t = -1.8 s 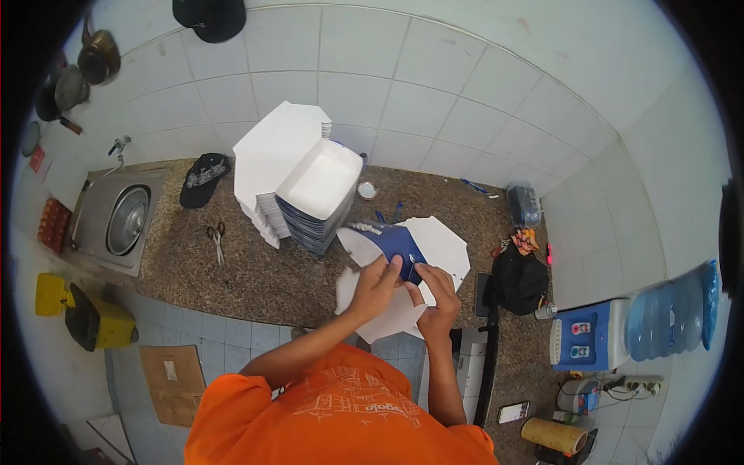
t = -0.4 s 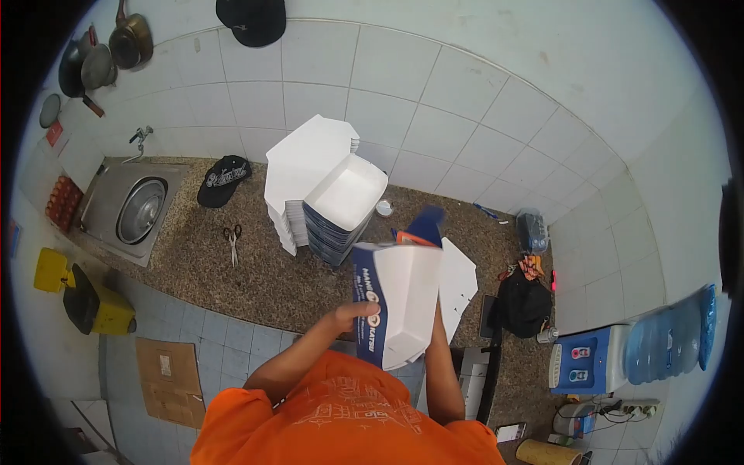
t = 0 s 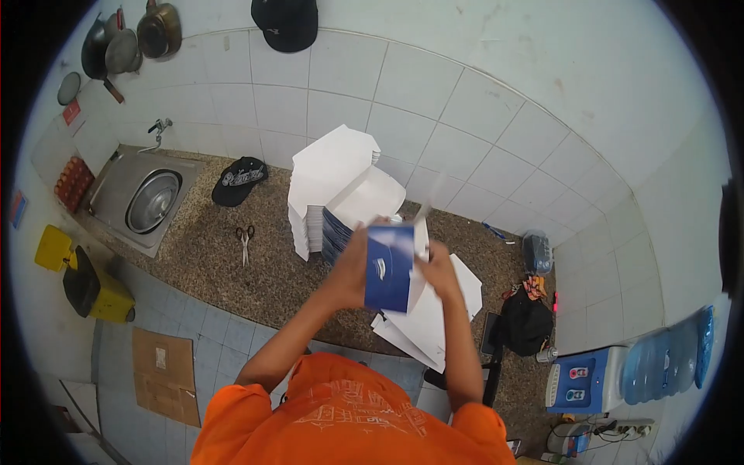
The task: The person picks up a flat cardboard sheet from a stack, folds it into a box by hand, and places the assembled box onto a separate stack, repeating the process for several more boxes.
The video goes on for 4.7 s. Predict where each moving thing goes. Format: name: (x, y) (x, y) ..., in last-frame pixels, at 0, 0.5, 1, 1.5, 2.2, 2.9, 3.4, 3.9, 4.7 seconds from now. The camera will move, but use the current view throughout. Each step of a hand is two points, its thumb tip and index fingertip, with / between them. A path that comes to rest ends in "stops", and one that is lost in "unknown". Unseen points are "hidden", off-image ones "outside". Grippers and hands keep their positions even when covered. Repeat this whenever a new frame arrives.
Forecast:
blue and white cardboard food box: (393, 263) (364, 196) (361, 199) (362, 191) (358, 198) (368, 199) stops
blue and white cardboard food box: (430, 312) (430, 312) (430, 312) (430, 312) (430, 312) (449, 296) (485, 279) (465, 298) (481, 272)
left hand: (395, 292)/(388, 235) (360, 245)/(353, 237) (357, 241)/(340, 234) (359, 245)/(333, 218) (363, 247)/(343, 215) (344, 308)/(348, 291) (389, 300)/(396, 299) (411, 308)/(407, 296) (460, 293)/(466, 295)
right hand: (405, 253)/(412, 244) (383, 183)/(385, 165) (359, 233)/(362, 220) (337, 207)/(348, 207) (366, 169)/(372, 172) (400, 299)/(410, 277) (451, 319)/(452, 307) (449, 343)/(461, 332) (462, 327)/(473, 314)

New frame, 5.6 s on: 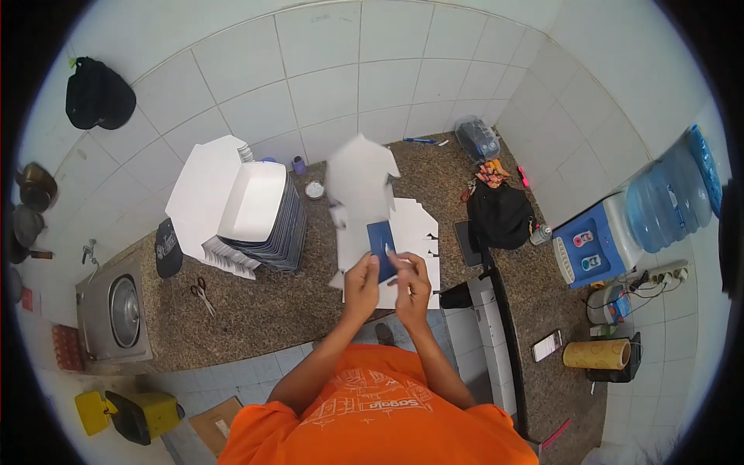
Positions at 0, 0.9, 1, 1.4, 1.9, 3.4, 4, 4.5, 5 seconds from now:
blue and white cardboard food box: (366, 227) (331, 312) (338, 314) (352, 327) (351, 343) (325, 289) (344, 328) (342, 305) (243, 221)
left hand: (376, 259)/(385, 265) (319, 310)/(323, 277) (277, 320)/(303, 276) (337, 341)/(332, 348) (348, 330)/(360, 335) (331, 261)/(344, 270) (319, 317)/(337, 281) (319, 338)/(332, 293) (268, 260)/(249, 237)
right hand: (396, 271)/(393, 259) (351, 329)/(360, 291) (374, 302)/(382, 276) (369, 283)/(366, 269) (362, 339)/(350, 325) (358, 293)/(351, 279) (371, 292)/(376, 274) (367, 245)/(362, 234) (253, 188)/(250, 171)

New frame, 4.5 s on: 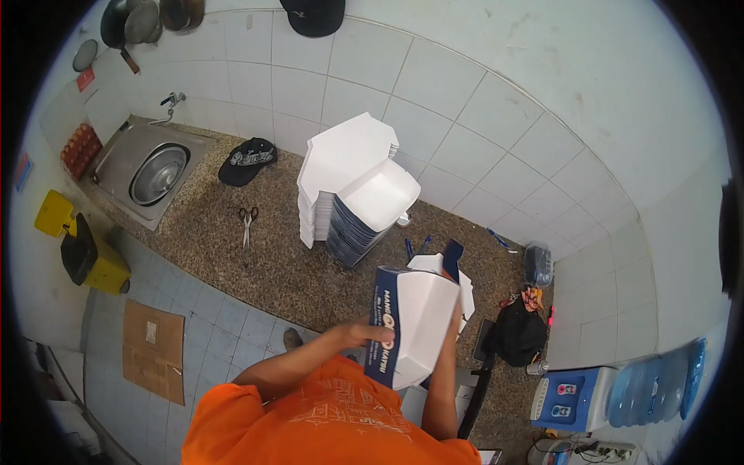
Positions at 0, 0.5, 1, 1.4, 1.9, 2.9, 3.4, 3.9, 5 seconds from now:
blue and white cardboard food box: (413, 323) (380, 206) (379, 190) (384, 191) (382, 187) (380, 193) stops
blue and white cardboard food box: (453, 279) (453, 279) (453, 279) (453, 279) (453, 279) (438, 304) (450, 311) (490, 288) (496, 319)
left hand: (384, 337)/(405, 309) (368, 248)/(371, 220) (373, 235)/(363, 231) (371, 234)/(358, 221) (363, 238)/(338, 201) (387, 260)/(394, 244) (407, 301)/(407, 302) (451, 312)/(444, 299) (454, 318)/(455, 320)
right hand: (452, 292)/(447, 282) (401, 187)/(402, 172) (400, 173)/(410, 159) (374, 236)/(379, 230) (338, 207)/(347, 204) (399, 356)/(405, 326) (420, 351)/(430, 342) (419, 336)/(444, 312) (483, 337)/(475, 322)

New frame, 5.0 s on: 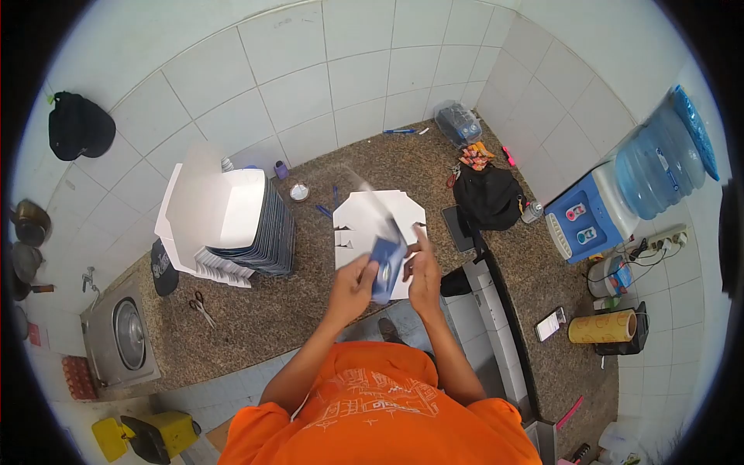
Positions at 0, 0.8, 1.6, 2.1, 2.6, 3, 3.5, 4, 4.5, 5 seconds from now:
blue and white cardboard food box: (384, 246) (326, 320) (303, 313) (332, 305) (323, 328) (308, 327) (303, 262) (328, 247) (347, 301) (313, 291)
left hand: (369, 260)/(376, 258) (311, 303)/(310, 277) (285, 286)/(281, 263) (311, 335)/(310, 333) (318, 325)/(328, 323) (306, 315)/(314, 313) (301, 257)/(310, 254) (327, 252)/(342, 253) (317, 318)/(325, 270) (285, 325)/(297, 291)
right hand: (417, 253)/(401, 243) (327, 301)/(326, 293) (313, 322)/(311, 286) (348, 269)/(343, 253) (325, 332)/(308, 321) (295, 300)/(288, 298) (332, 287)/(332, 275) (350, 271)/(345, 260) (343, 278)/(345, 250) (318, 239)/(322, 221)

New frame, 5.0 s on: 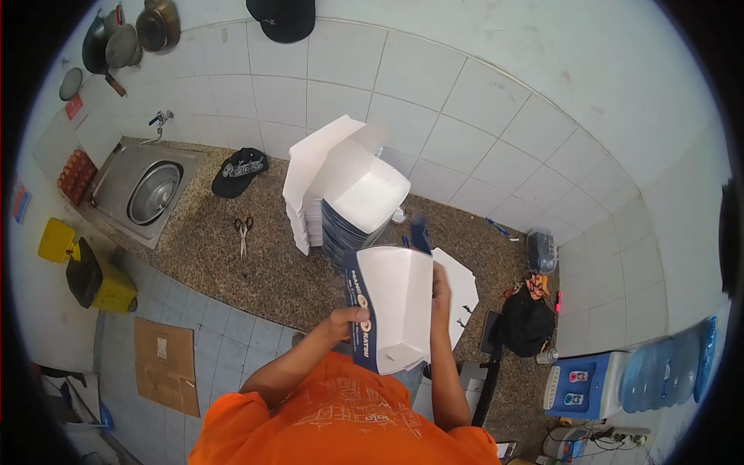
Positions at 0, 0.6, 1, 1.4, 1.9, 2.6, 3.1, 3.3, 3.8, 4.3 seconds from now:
blue and white cardboard food box: (393, 307) (362, 182) (363, 188) (370, 184) (370, 187) (375, 196) stops
blue and white cardboard food box: (456, 291) (456, 291) (456, 291) (456, 291) (456, 291) (433, 301) (462, 293) (458, 305) (449, 300) (472, 302)
left hand: (360, 318)/(383, 298) (366, 244)/(358, 230) (362, 235)/(352, 234) (362, 238)/(339, 217) (357, 239)/(331, 206) (365, 251)/(371, 235) (397, 297)/(400, 286) (399, 288)/(398, 287) (404, 300)/(407, 296) (436, 291)/(434, 289)
right hand: (426, 273)/(434, 260) (383, 170)/(387, 156) (386, 173)/(396, 148) (346, 215)/(354, 211) (326, 213)/(337, 211) (395, 322)/(407, 290) (454, 325)/(457, 326) (441, 331)/(446, 338) (445, 337)/(452, 332) (420, 333)/(441, 312)

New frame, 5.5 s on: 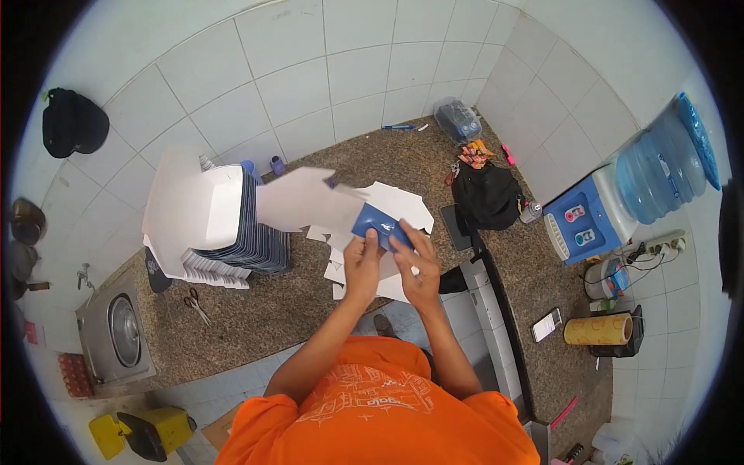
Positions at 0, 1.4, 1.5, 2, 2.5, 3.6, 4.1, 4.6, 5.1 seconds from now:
blue and white cardboard food box: (349, 219) (326, 311) (325, 313) (327, 305) (340, 270) (378, 312) (287, 320) (213, 372) (237, 396)
left hand: (371, 232)/(386, 234) (313, 299)/(312, 270) (314, 301)/(313, 271) (316, 292)/(312, 263) (285, 325)/(290, 285) (369, 310)/(374, 309) (273, 335)/(271, 323) (207, 377)/(217, 377) (196, 414)/(202, 390)
right hand: (394, 256)/(392, 238) (334, 294)/(333, 292) (332, 294)/(331, 291) (321, 318)/(319, 296) (390, 252)/(382, 249) (371, 291)/(363, 293) (325, 355)/(319, 342) (236, 384)/(219, 377) (232, 395)/(228, 378)

